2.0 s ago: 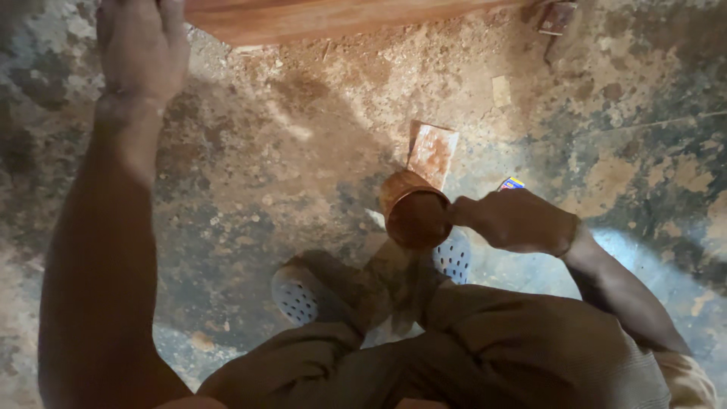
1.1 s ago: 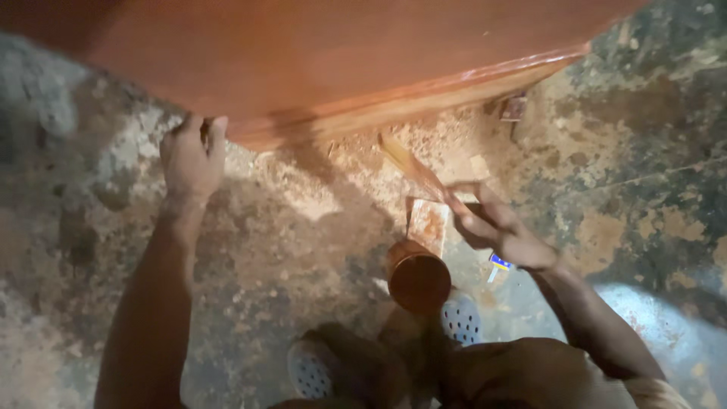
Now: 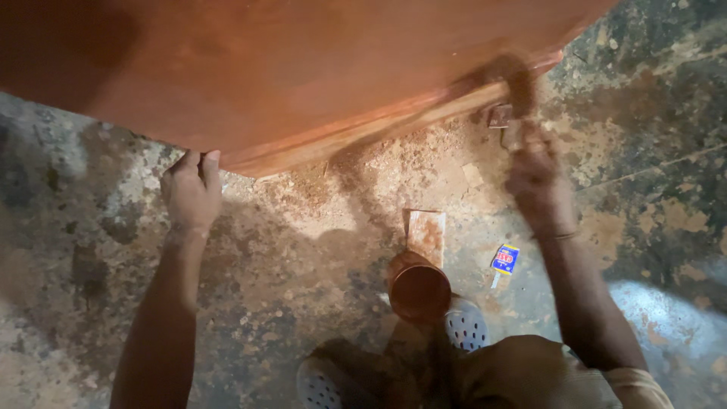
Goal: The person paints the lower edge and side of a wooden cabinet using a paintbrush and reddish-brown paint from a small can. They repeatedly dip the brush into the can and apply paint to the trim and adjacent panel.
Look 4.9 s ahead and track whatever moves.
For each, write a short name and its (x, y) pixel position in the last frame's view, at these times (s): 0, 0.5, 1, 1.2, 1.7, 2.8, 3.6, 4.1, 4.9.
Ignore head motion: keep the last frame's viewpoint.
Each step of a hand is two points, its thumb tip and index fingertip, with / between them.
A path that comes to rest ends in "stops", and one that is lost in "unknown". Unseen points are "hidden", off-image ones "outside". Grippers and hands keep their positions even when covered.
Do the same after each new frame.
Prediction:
wide flat paintbrush: (525, 102) (392, 145) (565, 87) (380, 129) (494, 110) (256, 162) (437, 136) (328, 154) (408, 151)
left hand: (213, 150)/(207, 141) (213, 150)/(209, 141) (214, 152)/(211, 149) (213, 150)/(210, 149) (218, 148)/(213, 155) (213, 166)/(219, 154) (203, 149)/(203, 136) (153, 150)/(153, 140) (198, 155)/(201, 138)
right hand: (529, 149)/(521, 136) (419, 201)/(418, 172) (537, 145)/(543, 130) (401, 179)/(400, 188) (458, 177)/(473, 148) (300, 240)/(265, 224) (416, 203)/(425, 175) (364, 225)/(350, 190) (457, 197)/(451, 187)

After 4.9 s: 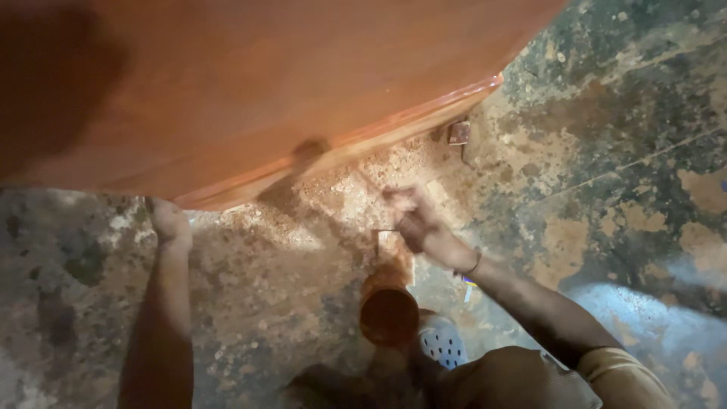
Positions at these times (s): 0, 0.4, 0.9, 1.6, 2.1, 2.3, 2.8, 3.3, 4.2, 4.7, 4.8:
wide flat paintbrush: (354, 170) (563, 102) (471, 107) (406, 118) (365, 126) (230, 198) (199, 189) (133, 246) (201, 237) (290, 195) (253, 211)
left hand: (149, 189)/(152, 172) (152, 187)/(152, 171) (158, 184)/(156, 169) (151, 177)/(157, 162) (158, 170)/(165, 154) (166, 168)/(173, 154) (164, 180)/(182, 166) (132, 198)/(149, 185) (170, 189)/(175, 176) stops
right hand: (405, 211)/(398, 202) (552, 138)/(554, 129) (486, 153)/(482, 148) (444, 165)/(440, 177) (378, 186)/(371, 187) (265, 243)/(259, 226) (240, 250)/(235, 218) (187, 295)/(185, 257) (253, 277)/(248, 261) (290, 232)/(293, 213) (270, 249)/(271, 231)

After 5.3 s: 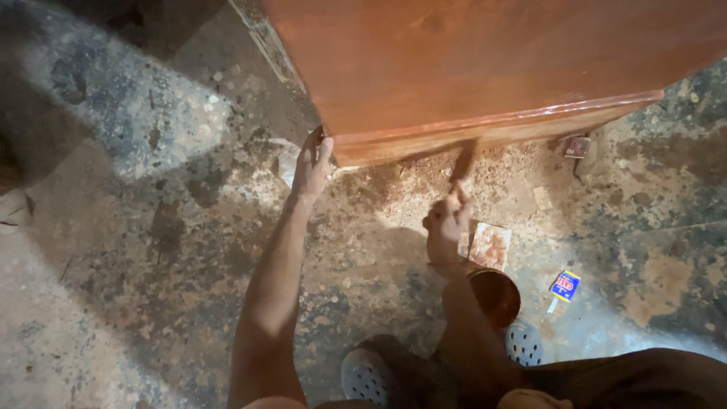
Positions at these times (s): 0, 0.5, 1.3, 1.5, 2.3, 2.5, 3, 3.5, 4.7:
wide flat paintbrush: (462, 168) (394, 185) (374, 188) (375, 193) (366, 200) (364, 174) (377, 191) (404, 155) (419, 150)
right hand: (440, 199)/(450, 187) (397, 211)/(398, 200) (381, 228)/(382, 203) (379, 227)/(381, 206) (372, 230)/(374, 214) (376, 223)/(380, 192) (380, 229)/(387, 206) (413, 224)/(425, 194) (412, 215)/(427, 185)

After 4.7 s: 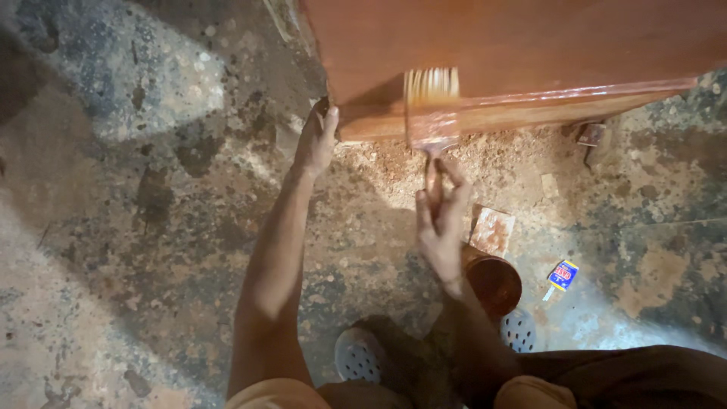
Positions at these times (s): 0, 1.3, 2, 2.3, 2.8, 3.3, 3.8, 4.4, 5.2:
wide flat paintbrush: (433, 128) (378, 154) (393, 147) (474, 140) (389, 149) (516, 142) (396, 147) (401, 151) (383, 152)
right hand: (421, 197)/(439, 167) (409, 204)/(407, 187) (410, 198)/(409, 178) (470, 184)/(470, 166) (414, 202)/(400, 198) (482, 179)/(499, 164) (411, 200)/(412, 178) (402, 202)/(408, 174) (394, 205)/(400, 178)

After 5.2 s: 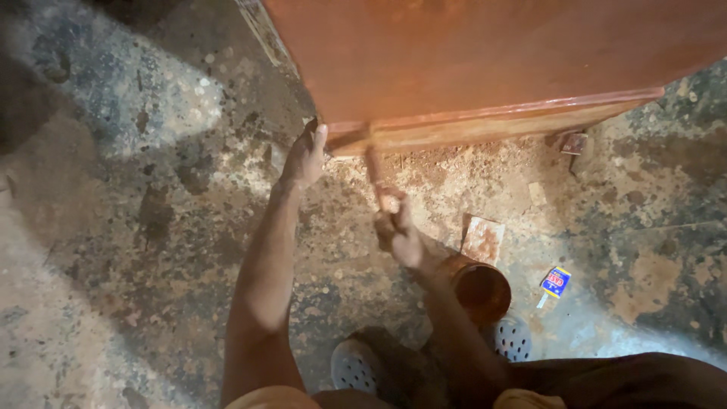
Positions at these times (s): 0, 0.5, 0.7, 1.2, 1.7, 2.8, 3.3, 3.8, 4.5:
wide flat paintbrush: (374, 165) (479, 153) (407, 156) (462, 166) (368, 181) (400, 169) (421, 171) (364, 175) (410, 149)
right hand: (386, 216)/(390, 190) (447, 193)/(467, 178) (401, 202)/(407, 180) (428, 199)/(442, 183) (369, 225)/(376, 203) (385, 206)/(387, 199) (411, 206)/(422, 192) (369, 218)/(374, 197) (398, 199)/(409, 178)

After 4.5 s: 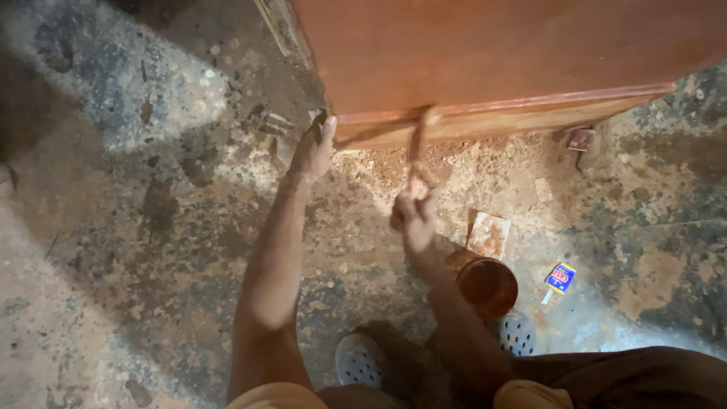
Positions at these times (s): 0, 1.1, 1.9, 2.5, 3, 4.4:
wide flat paintbrush: (417, 145) (400, 157) (369, 161) (371, 161) (482, 157) (673, 134)
right hand: (404, 196)/(415, 175) (423, 216)/(413, 194) (403, 215)/(391, 194) (390, 210)/(387, 189) (448, 189)/(468, 178) (640, 176)/(657, 165)

